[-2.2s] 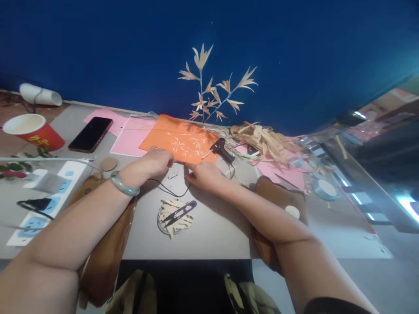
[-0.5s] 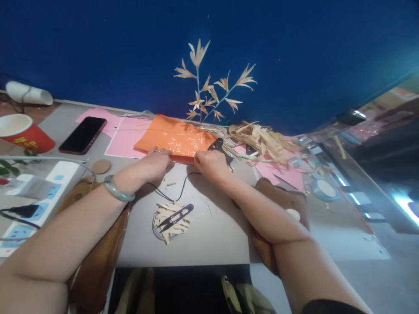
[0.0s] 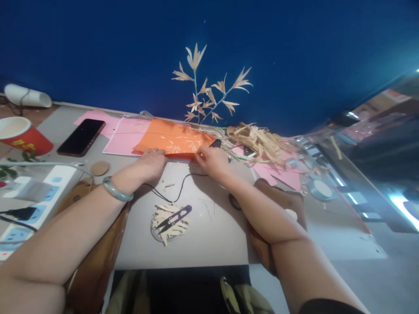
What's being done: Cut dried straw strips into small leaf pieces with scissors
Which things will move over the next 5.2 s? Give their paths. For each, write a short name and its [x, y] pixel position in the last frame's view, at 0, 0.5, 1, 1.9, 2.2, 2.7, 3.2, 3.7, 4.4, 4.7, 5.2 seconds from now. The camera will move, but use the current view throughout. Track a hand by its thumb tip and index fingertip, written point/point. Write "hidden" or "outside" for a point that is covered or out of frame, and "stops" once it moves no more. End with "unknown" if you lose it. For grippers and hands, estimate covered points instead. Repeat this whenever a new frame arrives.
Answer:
orange sheet: [175, 140] [176, 140] [174, 128] [172, 132] [172, 132] [169, 133] stops
pink and white paper sheet: hidden hidden [182, 144] [174, 146] [169, 146] [163, 150] [158, 151] [158, 153] stops
left hand: [163, 165]/[163, 170] [163, 163]/[165, 163] [161, 150]/[162, 147] [157, 147]/[162, 146] [158, 149]/[163, 147] [160, 150]/[162, 149] [158, 154]/[162, 152] stops
right hand: [198, 154]/[198, 155] [198, 152]/[198, 155] [206, 148]/[204, 143] [184, 165]/[181, 157] [194, 160]/[185, 155] [176, 165]/[177, 166] [179, 160]/[179, 161] [199, 192]/[197, 191] [173, 164]/[174, 165] [180, 162]/[186, 162] [180, 157]/[185, 161]

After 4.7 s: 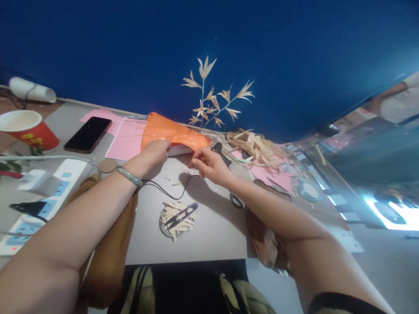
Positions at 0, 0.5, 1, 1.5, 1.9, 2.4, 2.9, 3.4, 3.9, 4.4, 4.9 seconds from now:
pink and white paper sheet: [179, 150] [180, 151] [173, 150] [172, 152] [176, 152] [183, 163] [184, 162] [184, 162] [184, 162] [184, 162] [186, 151]
left hand: [165, 153]/[169, 153] [167, 153]/[169, 153] [170, 152]/[169, 152] [169, 154]/[169, 152] [165, 154]/[168, 153] [176, 161]/[173, 157] [174, 163]/[173, 165] [168, 165]/[171, 165] [174, 161]/[174, 153] [170, 159]/[175, 151] [168, 152]/[173, 136]
right hand: [190, 161]/[194, 162] [189, 157]/[193, 161] [176, 151]/[178, 154] [177, 156]/[181, 158] [182, 153]/[187, 155] [180, 149]/[183, 152] [193, 143]/[197, 147] [203, 196]/[200, 191] [202, 160]/[198, 152] [202, 146]/[196, 138] [207, 158]/[199, 153]

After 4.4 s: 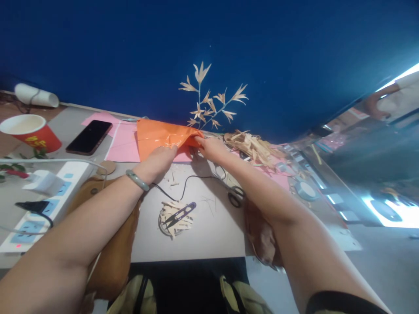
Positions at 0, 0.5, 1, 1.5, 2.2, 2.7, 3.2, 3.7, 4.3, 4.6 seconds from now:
pink and white paper sheet: [183, 156] [183, 150] [182, 148] [180, 147] [182, 148] [184, 148] [184, 150] [187, 150] [183, 149] [182, 149]
left hand: [169, 160]/[174, 152] [167, 153]/[172, 137] [167, 151]/[168, 142] [168, 157]/[170, 157] [170, 161]/[169, 157] [169, 160]/[169, 158] [166, 159]/[171, 158] [166, 160]/[171, 160] [166, 157]/[169, 159] [167, 156]/[169, 158]
right hand: [201, 147]/[195, 139] [205, 159]/[197, 153] [170, 162]/[172, 163] [181, 174]/[176, 171] [199, 168]/[199, 167] [194, 169]/[195, 169] [208, 164]/[207, 164] [207, 162]/[211, 161] [191, 155]/[196, 157] [189, 155]/[193, 156]

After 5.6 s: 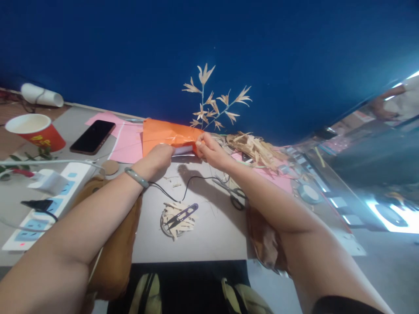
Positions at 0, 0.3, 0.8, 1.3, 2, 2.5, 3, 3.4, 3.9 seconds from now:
right hand: [194, 140]/[199, 145] [207, 158]/[206, 158] [214, 190]/[209, 184] [218, 172]/[218, 174] [222, 182]/[222, 182] [225, 181]/[224, 181] [221, 182]/[221, 185] [221, 158]/[223, 166] [211, 139]/[197, 148]

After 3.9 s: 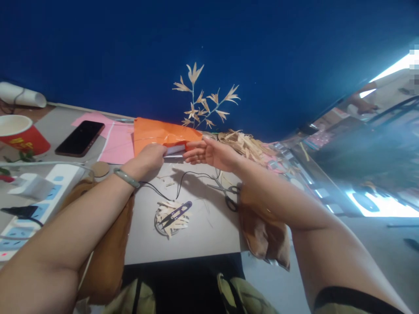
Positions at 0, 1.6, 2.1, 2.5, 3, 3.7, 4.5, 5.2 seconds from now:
right hand: [201, 137]/[188, 146] [179, 167]/[178, 164] [176, 188]/[166, 192] [179, 179]/[180, 177] [172, 167]/[175, 165] [193, 160]/[192, 159] [187, 163]/[181, 160] [193, 159]/[191, 157]

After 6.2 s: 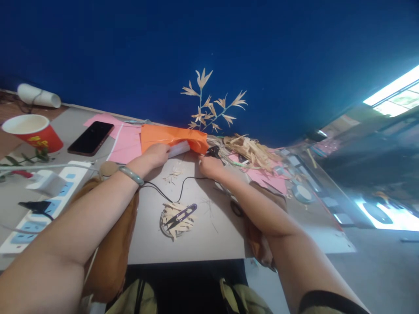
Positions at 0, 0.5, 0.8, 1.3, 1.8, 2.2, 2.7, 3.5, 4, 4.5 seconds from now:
right hand: [200, 165]/[198, 160] [197, 163]/[198, 159] [193, 161]/[191, 156] [199, 169]/[196, 158] [205, 166]/[202, 161] [209, 171]/[202, 163] [195, 163]/[199, 155] [183, 165]/[185, 156] [182, 176]/[182, 166] [194, 180]/[192, 171]

